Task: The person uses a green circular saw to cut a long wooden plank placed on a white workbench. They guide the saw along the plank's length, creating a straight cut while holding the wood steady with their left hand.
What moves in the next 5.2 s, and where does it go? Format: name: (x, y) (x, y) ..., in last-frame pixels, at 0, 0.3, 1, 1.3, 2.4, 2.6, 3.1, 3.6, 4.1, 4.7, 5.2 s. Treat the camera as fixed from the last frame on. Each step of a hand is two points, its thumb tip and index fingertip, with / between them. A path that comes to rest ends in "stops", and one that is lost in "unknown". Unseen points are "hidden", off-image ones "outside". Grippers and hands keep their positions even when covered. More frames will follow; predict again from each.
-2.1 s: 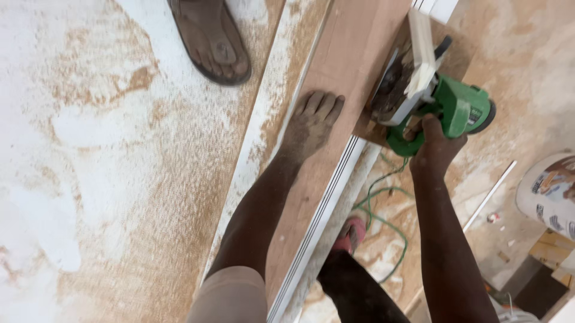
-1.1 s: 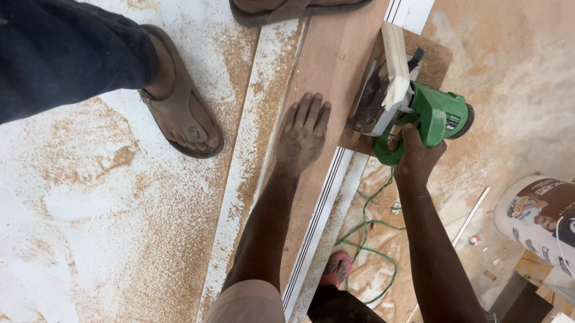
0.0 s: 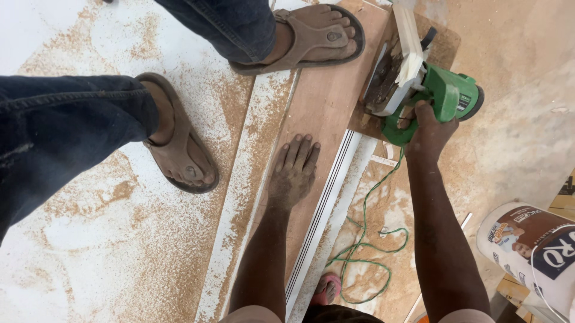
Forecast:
green circular saw: (420, 83) (425, 72) (438, 39) (445, 25) (466, 248) (455, 285) outside outside outside outside outside
left hand: (314, 168)/(316, 145) (314, 169)/(316, 145) (314, 169)/(316, 145) (313, 169)/(316, 145) (309, 162)/(311, 141) (308, 163)/(309, 141) outside outside outside outside outside
right hand: (419, 103)/(422, 96) (428, 88)/(432, 78) (444, 51)/(447, 40) (452, 32)/(456, 21) (516, 281)/(509, 280) (502, 320)/(494, 315) outside outside outside outside outside

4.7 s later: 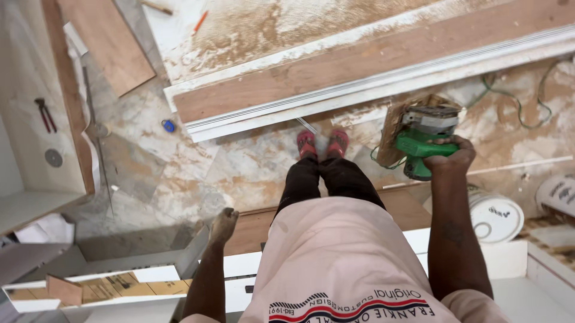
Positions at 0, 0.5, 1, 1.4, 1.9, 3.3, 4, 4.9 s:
green circular saw: (420, 137) (343, 134) (249, 145) (187, 150) (177, 141) (173, 136) stops
left hand: (240, 209)/(234, 207) (186, 217)/(182, 213) (127, 157)/(122, 140) (142, 122)/(149, 102) (174, 111)/(185, 95) (178, 113)/(185, 95) (179, 113)/(188, 96) (189, 110)/(204, 103)
right hand: (457, 136)/(454, 139) (368, 131)/(368, 135) (266, 149)/(265, 150) (193, 157)/(197, 155) (170, 150)/(177, 149) (159, 144)/(166, 143) stops

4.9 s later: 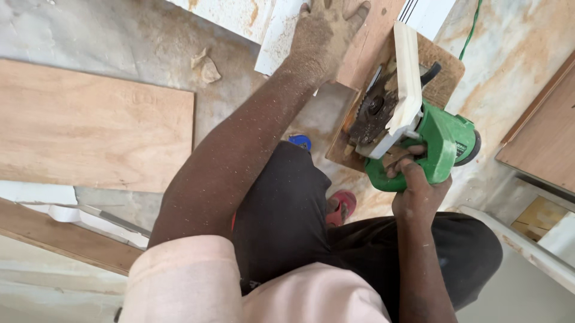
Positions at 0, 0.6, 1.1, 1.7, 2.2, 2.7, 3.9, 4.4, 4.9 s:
green circular saw: (411, 121) (416, 116) (415, 122) (403, 119) (403, 121) (400, 117) (413, 119) (397, 109) (394, 113)
left hand: (328, 62)/outside (332, 54)/(366, 1) (335, 72)/outside (333, 81)/outside (332, 80)/outside (332, 80)/outside (358, 15)/outside (345, 19)/outside (344, 28)/outside
right hand: (407, 163)/(414, 147) (408, 158)/(412, 147) (397, 142)/(395, 140) (382, 137)/(381, 135) (383, 137)/(383, 135) (380, 134)/(379, 132) (400, 148)/(398, 144) (402, 145)/(402, 140) (396, 152)/(400, 144)

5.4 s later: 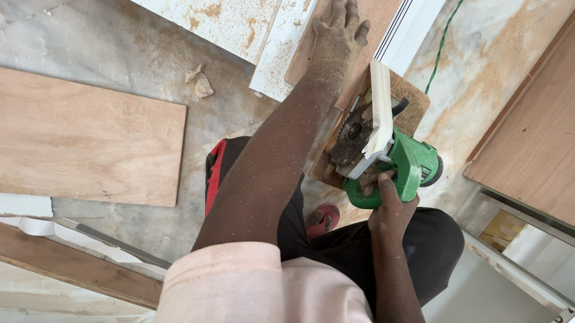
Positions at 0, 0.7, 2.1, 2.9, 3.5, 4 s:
green circular saw: (382, 142) (382, 140) (397, 111) (414, 82) (430, 56) (442, 35)
right hand: (382, 177)/(383, 173) (383, 178)/(384, 173) (400, 149)/(402, 145) (421, 116)/(422, 111) (436, 89)/(439, 82) (450, 65)/(452, 58)

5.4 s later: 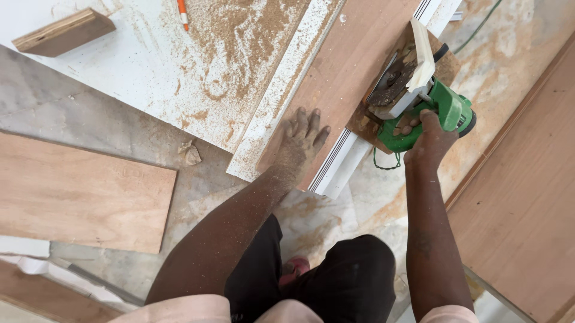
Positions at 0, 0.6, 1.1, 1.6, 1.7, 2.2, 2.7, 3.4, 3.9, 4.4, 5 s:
green circular saw: (416, 94) (433, 68) (440, 60) (447, 54) (450, 49) (455, 34) (468, 9) outside outside outside outside
left hand: (299, 157)/(327, 126) (303, 157)/(323, 126) (332, 162)/(324, 125) (379, 9)/(376, 6) outside outside outside outside outside outside outside
right hand: (424, 111)/(426, 106) (433, 92)/(437, 90) (437, 85)/(441, 83) (441, 78)/(443, 75) (443, 78)/(443, 75) (452, 66)/(450, 65) (468, 42)/(469, 41) outside outside outside outside

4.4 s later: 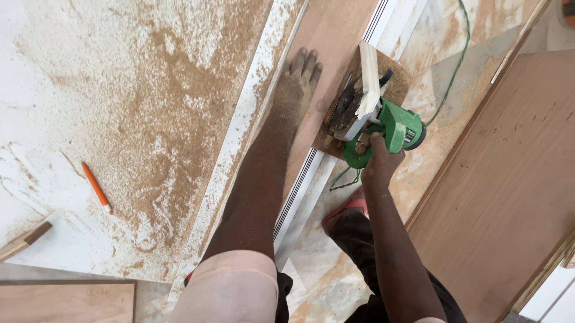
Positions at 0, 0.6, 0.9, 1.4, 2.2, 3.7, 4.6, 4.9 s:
green circular saw: (375, 112) (389, 80) (391, 72) (404, 47) (430, 4) outside outside outside
left hand: (305, 84)/(317, 58) (304, 97)/(318, 63) (304, 98)/(319, 63) (307, 93)/(320, 61) (302, 93)/(319, 60) outside outside outside
right hand: (375, 134)/(378, 133) (391, 103)/(397, 101) (396, 95)/(400, 93) (408, 72)/(411, 70) (430, 27)/(434, 27) outside outside outside

